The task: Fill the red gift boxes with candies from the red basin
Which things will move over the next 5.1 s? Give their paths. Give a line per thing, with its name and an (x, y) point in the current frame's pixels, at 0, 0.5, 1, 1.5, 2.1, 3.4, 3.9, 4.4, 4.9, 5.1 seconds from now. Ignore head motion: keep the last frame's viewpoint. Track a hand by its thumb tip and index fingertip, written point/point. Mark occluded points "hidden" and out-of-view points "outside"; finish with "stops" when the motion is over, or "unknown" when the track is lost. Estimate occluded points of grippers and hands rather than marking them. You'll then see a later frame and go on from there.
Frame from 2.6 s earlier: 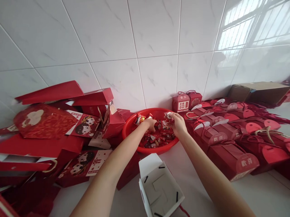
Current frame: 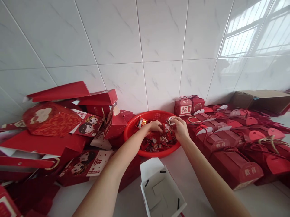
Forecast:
red gift box with cord handles: (162, 192) (162, 192) (162, 192) (162, 192) (162, 192) (164, 199) (164, 202) (162, 206) (170, 208) (171, 209)
handful of wrapped candies: (171, 122) (170, 122) (171, 121) (171, 121) (172, 122) (159, 177) (160, 209) (160, 209) hidden hidden
left hand: (165, 131)/(163, 131) (167, 123)/(165, 120) (164, 117)/(164, 120) (165, 132)/(164, 131) (157, 130)/(157, 127) (142, 195)/(147, 179) (140, 197)/(145, 180) (144, 200)/(151, 171) outside/(171, 182) outside/(172, 191)
right hand: (170, 120)/(171, 119) (169, 120)/(171, 119) (169, 118)/(173, 119) (170, 118)/(173, 118) (170, 118)/(174, 119) (157, 191)/(152, 197) (157, 193)/(151, 199) outside/(161, 203) (179, 194)/(174, 175) (181, 192)/(181, 171)

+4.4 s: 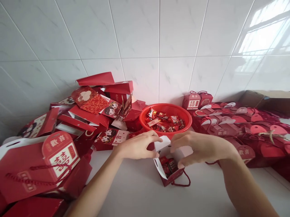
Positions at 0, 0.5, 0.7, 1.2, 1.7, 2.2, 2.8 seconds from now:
red gift box with cord handles: (170, 165) (174, 166) (174, 166) (177, 160) (173, 154) (166, 163) (174, 165)
left hand: (159, 156)/(163, 142) (169, 169)/(178, 148) (181, 171)/(178, 155) (187, 147)/(181, 140) (179, 145)/(179, 140) (174, 155)/(162, 155) (196, 155)/(187, 135)
right hand: (178, 164)/(172, 156) (183, 157)/(181, 146) (185, 156)/(186, 143) (189, 162)/(178, 154) (187, 161)/(194, 170) (202, 165)/(199, 168) (174, 157)/(175, 157)

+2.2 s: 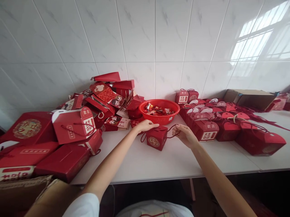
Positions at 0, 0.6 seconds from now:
left hand: (161, 127)/(153, 129) (168, 114)/(167, 109)
right hand: (175, 126)/(175, 131) (157, 119)/(159, 121)

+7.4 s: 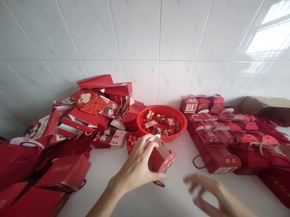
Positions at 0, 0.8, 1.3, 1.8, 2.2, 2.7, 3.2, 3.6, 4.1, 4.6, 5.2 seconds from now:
red gift box with cord handles: (159, 157) (159, 158) (161, 164) (163, 168) (163, 158) stops
left hand: (160, 173)/(159, 150) (156, 163)/(157, 148) (159, 179)/(154, 143) (157, 187)/(152, 147) (157, 171)/(155, 139) (154, 138)/(155, 135) (157, 122)/(155, 121) (160, 118)/(160, 115) (158, 126)/(160, 123) (169, 113)/(175, 108) (167, 120)/(165, 120)
right hand: (188, 189)/(183, 170) (168, 154)/(167, 146) (175, 165)/(171, 146) (176, 166)/(174, 149) (177, 153)/(176, 143) (171, 117)/(172, 119) (169, 115)/(170, 117) (169, 115)/(170, 115) (170, 115)/(170, 114) (169, 113)/(170, 113) (173, 111)/(175, 112)

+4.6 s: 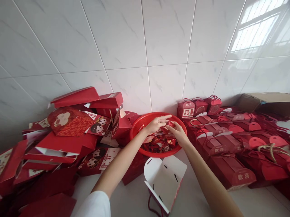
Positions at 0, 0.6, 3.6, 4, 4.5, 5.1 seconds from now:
red gift box with cord handles: (165, 183) (165, 183) (165, 183) (165, 183) (166, 190) (162, 194)
handful of red and orange wrapped candies: (169, 124) (174, 125) (169, 128) (171, 128) (164, 154) (162, 186)
red wrapped candy: hidden hidden (161, 133) (160, 144) (161, 201) hidden
left hand: (165, 124)/(171, 117) (164, 130)/(163, 130) (166, 131)/(164, 129) (158, 142)/(161, 139) (151, 184)/(155, 173) (150, 191)/(158, 167)
right hand: (165, 125)/(167, 123) (169, 122)/(172, 123) (171, 124)/(174, 124) (174, 123)/(175, 124) (163, 148)/(158, 142) (164, 180)/(162, 180)

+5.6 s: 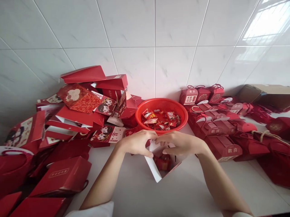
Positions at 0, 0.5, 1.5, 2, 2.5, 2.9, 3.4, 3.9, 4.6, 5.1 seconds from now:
red gift box with cord handles: (165, 161) (161, 157) (161, 159) (161, 160) (161, 160) (163, 161) (168, 156) (174, 152) stops
left hand: (152, 157)/(158, 148) (152, 153)/(159, 137) (157, 153)/(161, 132) (160, 154)/(158, 147) (162, 162)/(160, 150) (163, 164)/(164, 150) (166, 158)/(170, 147) (174, 151)/(176, 141) stops
right hand: (165, 153)/(154, 150) (171, 152)/(166, 143) (176, 158)/(166, 153) (170, 156)/(165, 155) (168, 151)/(167, 144) (171, 146)/(173, 155) (174, 146)/(181, 152) (181, 143)/(187, 149) stops

